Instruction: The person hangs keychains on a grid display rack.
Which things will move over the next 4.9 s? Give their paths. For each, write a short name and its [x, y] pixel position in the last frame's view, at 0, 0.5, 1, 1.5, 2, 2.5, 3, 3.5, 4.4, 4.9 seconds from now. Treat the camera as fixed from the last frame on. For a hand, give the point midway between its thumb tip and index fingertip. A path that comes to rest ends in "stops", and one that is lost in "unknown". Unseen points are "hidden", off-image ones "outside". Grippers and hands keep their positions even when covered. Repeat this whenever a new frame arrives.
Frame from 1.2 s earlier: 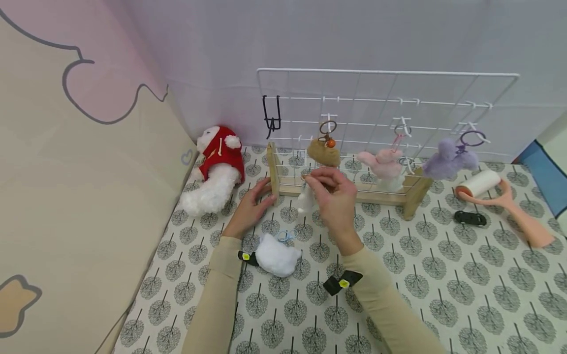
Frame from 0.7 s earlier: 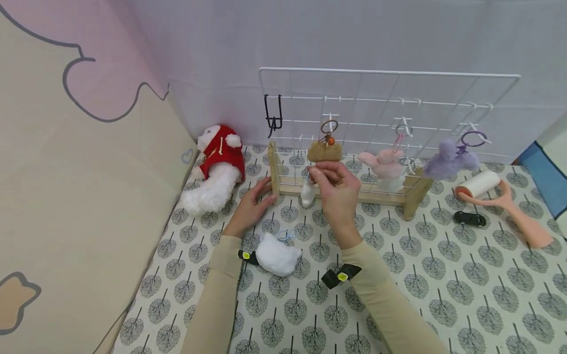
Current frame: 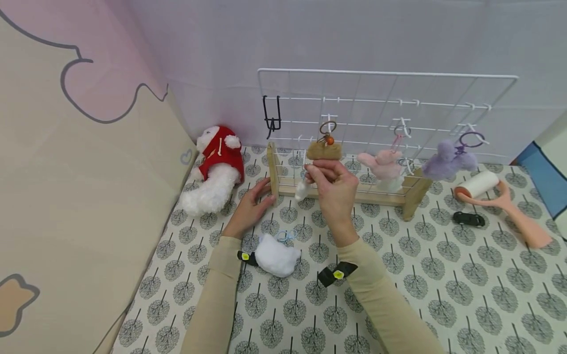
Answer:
small white plush keychain: [302, 190] [303, 188] [305, 179] [305, 179] [305, 179] [305, 179] [305, 179] [305, 179] hidden hidden
large white plush keychain with blue clasp: [276, 256] [276, 256] [276, 256] [276, 256] [276, 256] [277, 255] [277, 255] [277, 252] [269, 210] [261, 188]
right hand: [308, 166] [307, 167] [302, 186] [282, 222] [280, 235] [283, 241] [284, 241] [279, 228] [276, 190] [273, 166]

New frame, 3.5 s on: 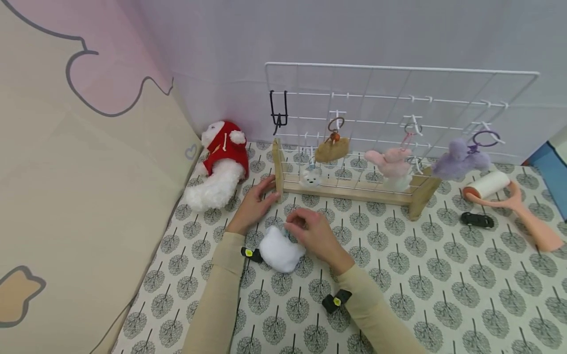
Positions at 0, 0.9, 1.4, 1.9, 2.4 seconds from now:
large white plush keychain with blue clasp: [281, 250] [274, 207] [267, 185] [272, 169] [270, 170]
right hand: [284, 226] [282, 188] [279, 163] [281, 140] [279, 141]

